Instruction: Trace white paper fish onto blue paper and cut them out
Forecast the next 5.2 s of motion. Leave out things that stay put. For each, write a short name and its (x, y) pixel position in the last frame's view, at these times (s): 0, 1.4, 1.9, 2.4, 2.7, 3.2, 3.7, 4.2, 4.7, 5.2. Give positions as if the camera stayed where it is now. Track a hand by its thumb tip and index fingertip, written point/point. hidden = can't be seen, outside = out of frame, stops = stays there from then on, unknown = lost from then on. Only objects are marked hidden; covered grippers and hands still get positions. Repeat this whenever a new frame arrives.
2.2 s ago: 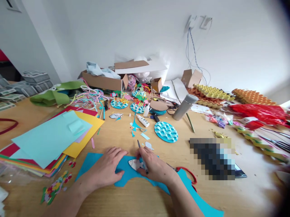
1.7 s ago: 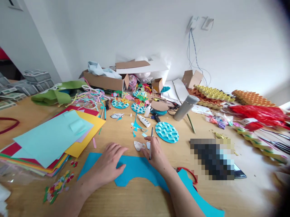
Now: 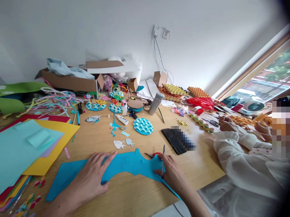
large blue paper sheet: (111, 166) (111, 166) (111, 166) (111, 166) (111, 166) (111, 166) (111, 166) (111, 166) (104, 169) (105, 180)
smaller blue paper offcut: (154, 169) (161, 180) (151, 185) (144, 177) (151, 168) (154, 177) (148, 172) stops
grey pen: (163, 160) (168, 165) (165, 159) (149, 175) (155, 161) (144, 154) (147, 154) stops
red-handled scissors: (156, 155) (156, 155) (156, 155) (156, 155) (156, 155) (156, 155) (162, 157) (159, 151) (144, 146) (141, 161)
left hand: (103, 178)/(117, 152) (102, 177)/(116, 153) (102, 177)/(116, 152) (102, 176)/(116, 152) (102, 177)/(116, 152) (102, 178)/(116, 154) (102, 179)/(116, 153) (101, 173)/(113, 150) (94, 165)/(107, 149) (98, 171)/(111, 164)
right hand: (157, 169)/(156, 158) (161, 170)/(160, 163) (167, 162)/(163, 161) (145, 181)/(144, 170) (151, 164)/(150, 158) (149, 156)/(137, 150) (171, 160)/(167, 159) (163, 155)/(162, 152) (140, 143)/(143, 144) (137, 146)/(137, 150)

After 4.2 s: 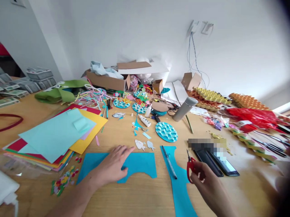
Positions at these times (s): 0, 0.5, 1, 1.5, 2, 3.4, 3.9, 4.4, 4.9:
large blue paper sheet: (127, 164) (125, 164) (125, 175) (125, 174) (125, 174) (125, 174) (121, 169) (118, 161) (112, 150)
red-handled scissors: (190, 165) (169, 154) (160, 168) (160, 168) (160, 168) (160, 168) (161, 166) (164, 165) (143, 161)
larger white paper fish: (140, 145) (140, 145) (140, 145) (140, 145) (139, 143) (119, 115) stops
smaller white paper fish: (150, 145) (150, 145) (150, 145) (150, 144) hidden (118, 114) hidden hidden hidden
left hand: (123, 167)/(135, 149) (118, 157)/(130, 146) (120, 164)/(132, 161) (121, 164)/(131, 163) (121, 165)/(130, 165) (124, 168)/(131, 164) (118, 159)/(129, 155) (117, 151)/(120, 154) (113, 138)/(115, 137)
right hand: (191, 171)/(190, 167) (164, 149)/(168, 151) (159, 152)/(159, 155) (153, 145)/(153, 143) (141, 143)/(140, 147) (123, 115)/(124, 111) (163, 168)/(160, 165) (159, 166)/(161, 167) (134, 159)/(142, 169)

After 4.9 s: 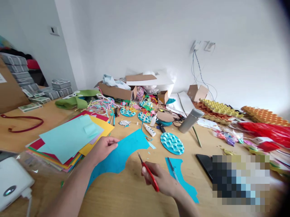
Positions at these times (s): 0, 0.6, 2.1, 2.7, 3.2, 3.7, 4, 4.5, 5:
large blue paper sheet: (118, 156) (119, 162) (119, 166) stops
red-handled scissors: (148, 171) (148, 166) (150, 167) stops
left hand: (120, 144)/(121, 144) (122, 150)/(123, 150) (123, 153)/(126, 150) stops
right hand: (139, 166)/(146, 178) (141, 162)/(146, 172) (140, 167)/(149, 173) (141, 166)/(150, 173) (145, 164)/(153, 174) (144, 164)/(151, 174) (145, 165)/(154, 177) (142, 167)/(153, 176) (142, 168)/(153, 177)

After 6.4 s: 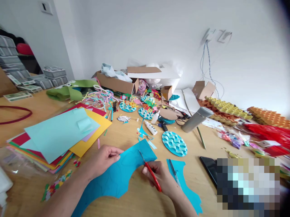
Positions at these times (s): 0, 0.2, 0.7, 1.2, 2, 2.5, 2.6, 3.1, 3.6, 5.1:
large blue paper sheet: (117, 175) (117, 175) (116, 180) (116, 187) (115, 191) (116, 194) (116, 194) (113, 189) hidden (113, 176)
red-handled scissors: (150, 171) (149, 170) (151, 171) (150, 176) (148, 176) (149, 176) (148, 175) (150, 170) (148, 178) (146, 183)
left hand: (122, 156)/(127, 155) (122, 155)/(127, 154) (123, 160)/(126, 160) (130, 164)/(124, 171) (130, 167)/(120, 172) (131, 169)/(123, 176) (131, 168)/(122, 175) (118, 176)/(115, 180) unknown
right hand: (139, 169)/(150, 178) (138, 167)/(147, 178) (140, 171)/(152, 180) (138, 178)/(152, 186) (136, 179)/(150, 185) (137, 180)/(150, 187) (137, 178)/(151, 185) (142, 166)/(152, 180) (136, 181)/(149, 189) (133, 189)/(149, 191)

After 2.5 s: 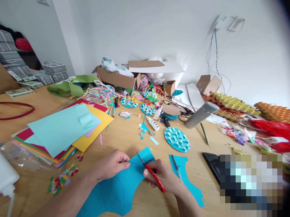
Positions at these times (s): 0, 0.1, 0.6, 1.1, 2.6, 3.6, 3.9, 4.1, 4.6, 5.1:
large blue paper sheet: (119, 188) (119, 188) (115, 183) hidden (115, 171) (116, 174) (117, 177) stops
red-handled scissors: (151, 171) (150, 170) (153, 166) (150, 173) (148, 178) (147, 177) (146, 179) stops
left hand: (133, 164)/(125, 171) (133, 164)/(124, 170) (121, 171)/(117, 174) unknown
right hand: (139, 175)/(153, 182) (139, 173)/(153, 180) (144, 162)/(154, 175) (139, 176)/(151, 184) (136, 183)/(152, 186) (134, 183)/(150, 185) (133, 184)/(150, 186) (133, 186)/(149, 187) (132, 181)/(146, 187) (133, 186)/(148, 189)

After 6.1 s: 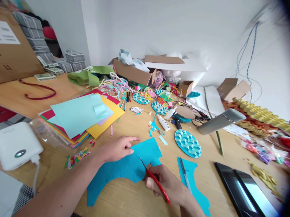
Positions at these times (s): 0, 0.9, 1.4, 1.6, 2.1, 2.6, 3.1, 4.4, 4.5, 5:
large blue paper sheet: (124, 167) (124, 168) (124, 171) (124, 171) (124, 172) (125, 174) (125, 173) (125, 171) (125, 171) (125, 168)
left hand: (134, 151)/(140, 139) (134, 152)/(139, 141) (135, 156)/(142, 143) (134, 157)/(142, 143) (134, 156)/(141, 143) (135, 159)/(144, 145) (135, 156)/(141, 143) (136, 156)/(143, 142) (136, 155)/(142, 142) (136, 153)/(141, 140)
right hand: (143, 184)/(153, 187) (149, 185)/(155, 191) (147, 183)/(153, 193) (147, 185)/(152, 195) (147, 180)/(153, 197) (146, 181)/(153, 198) (146, 181)/(153, 198) (141, 178)/(153, 189) (140, 178)/(153, 190) (140, 174)/(153, 189)

